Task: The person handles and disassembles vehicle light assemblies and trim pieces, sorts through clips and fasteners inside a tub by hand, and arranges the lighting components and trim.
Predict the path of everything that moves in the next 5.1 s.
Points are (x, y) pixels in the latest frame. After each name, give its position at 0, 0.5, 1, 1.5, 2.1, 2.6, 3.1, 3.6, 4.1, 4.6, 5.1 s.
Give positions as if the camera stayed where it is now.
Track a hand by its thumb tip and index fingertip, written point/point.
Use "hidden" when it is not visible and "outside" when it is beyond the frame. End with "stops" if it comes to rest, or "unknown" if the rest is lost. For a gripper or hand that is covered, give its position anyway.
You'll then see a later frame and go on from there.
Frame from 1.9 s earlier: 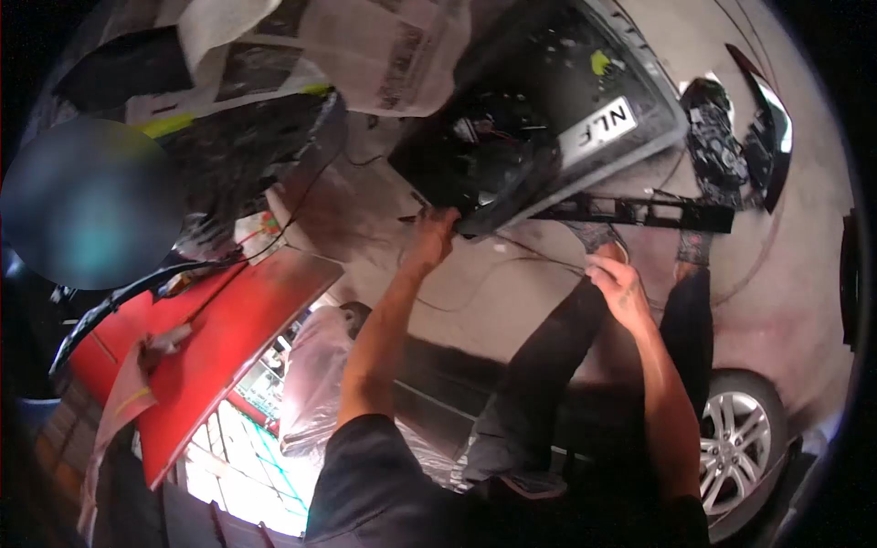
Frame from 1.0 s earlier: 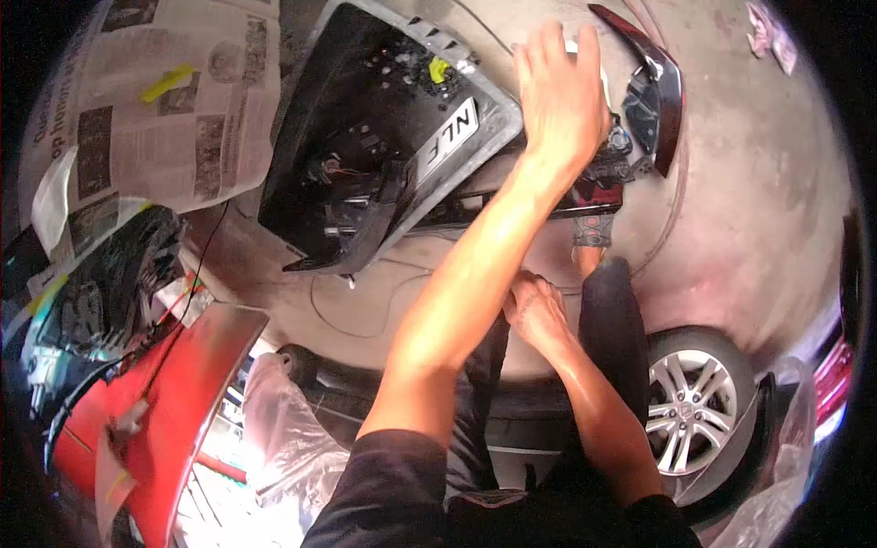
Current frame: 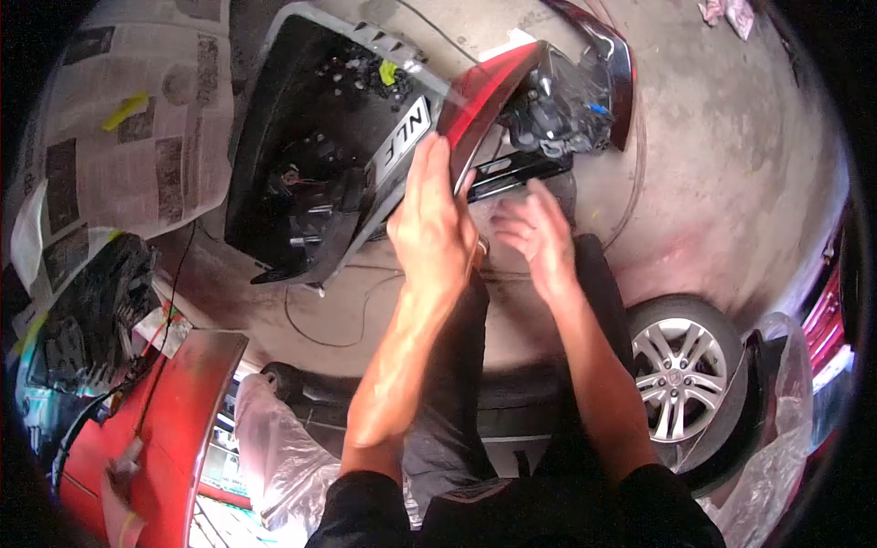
large tail light assembly with black housing: (528, 103) (410, 267) (290, 295) (287, 222) (285, 219) (281, 222) (271, 222) stops
red tail light assembly with black back: (612, 68) (612, 68) (612, 68) (612, 68) (605, 72) (623, 73) (614, 81) (628, 90) (646, 169) (457, 317) (291, 307)
left hand: (458, 178)/(440, 138) (318, 382)/(303, 359) (274, 356)/(283, 354) (259, 298)/(257, 296) (246, 280)/(246, 278) (253, 292)/(240, 292) (408, 303)/(384, 284) (477, 299)/(471, 283) (495, 280)/(488, 260) (321, 330)/(350, 287) (228, 388)/(239, 338)
right hand: (536, 200)/(529, 184) (558, 213)/(512, 191) (342, 294)/(331, 229) (415, 250)/(412, 212) (605, 110)/(649, 85) (622, 107)/(636, 94) (604, 127)/(629, 100) (635, 127)/(641, 117) (675, 250)/(666, 219) (557, 374)/(538, 302) (365, 311)/(307, 297)

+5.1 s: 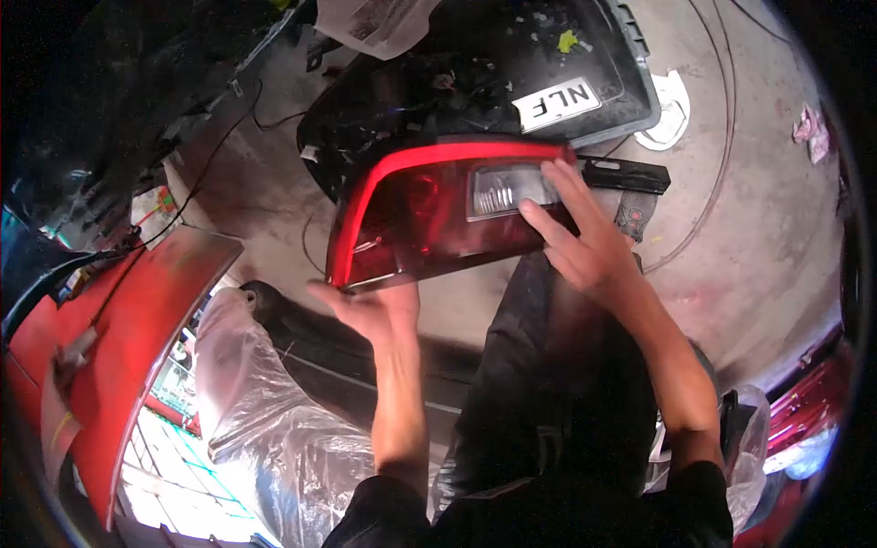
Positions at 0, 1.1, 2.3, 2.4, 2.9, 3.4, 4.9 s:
red tail light assembly with black back: (445, 208) (400, 158) (415, 150) (405, 157) (405, 164) (409, 156) (443, 135)
long glossy black trim strip: (614, 174) (614, 174) (614, 174) (614, 174) (582, 172) (653, 247) (644, 112)
left hand: (302, 289)/(344, 225) (329, 207)/(356, 181) (349, 210)/(364, 193) (342, 209)/(359, 192) (344, 206)/(357, 196) (351, 198)/(361, 189) (374, 202)/(384, 193)
right hand: (557, 241)/(525, 201) (467, 137)/(467, 97) (486, 155)/(499, 107) (502, 173)/(509, 131) (589, 181)/(580, 159) (720, 293)/(717, 255) (644, 132)/(632, 95)

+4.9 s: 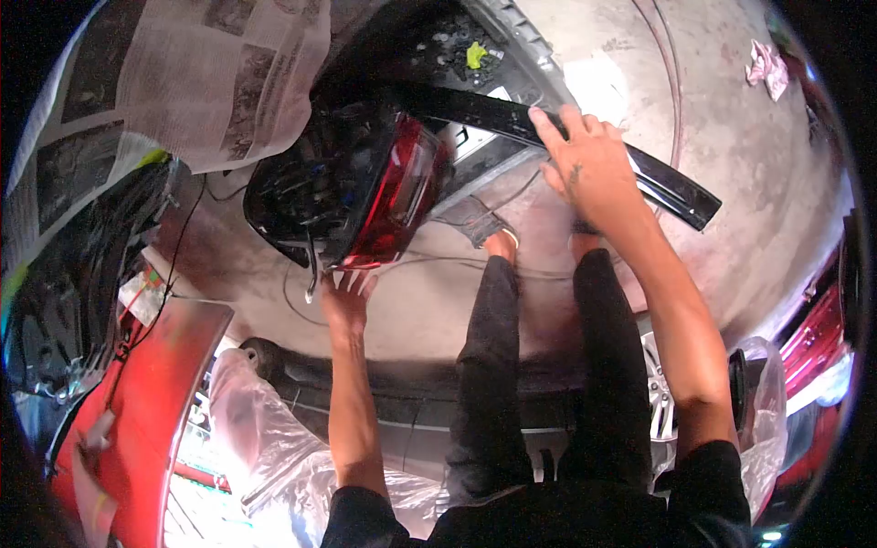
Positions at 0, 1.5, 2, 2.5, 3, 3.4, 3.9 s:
long glossy black trim strip: (548, 130) (497, 205) (503, 211) (540, 165) (510, 156) (548, 157) (560, 108)
left hand: (322, 271)/(332, 257) (387, 263)/(337, 214) (384, 264)/(335, 214) (372, 274)/(332, 220) (368, 263)/(332, 218) (402, 305)/(381, 276) (505, 382)/(497, 360)
right hand: (557, 149)/(536, 110) (508, 234)/(496, 174) (505, 231)/(489, 173) (549, 194)/(514, 141) (525, 194)/(492, 146) (564, 167)/(555, 127) (617, 142)/(615, 108)

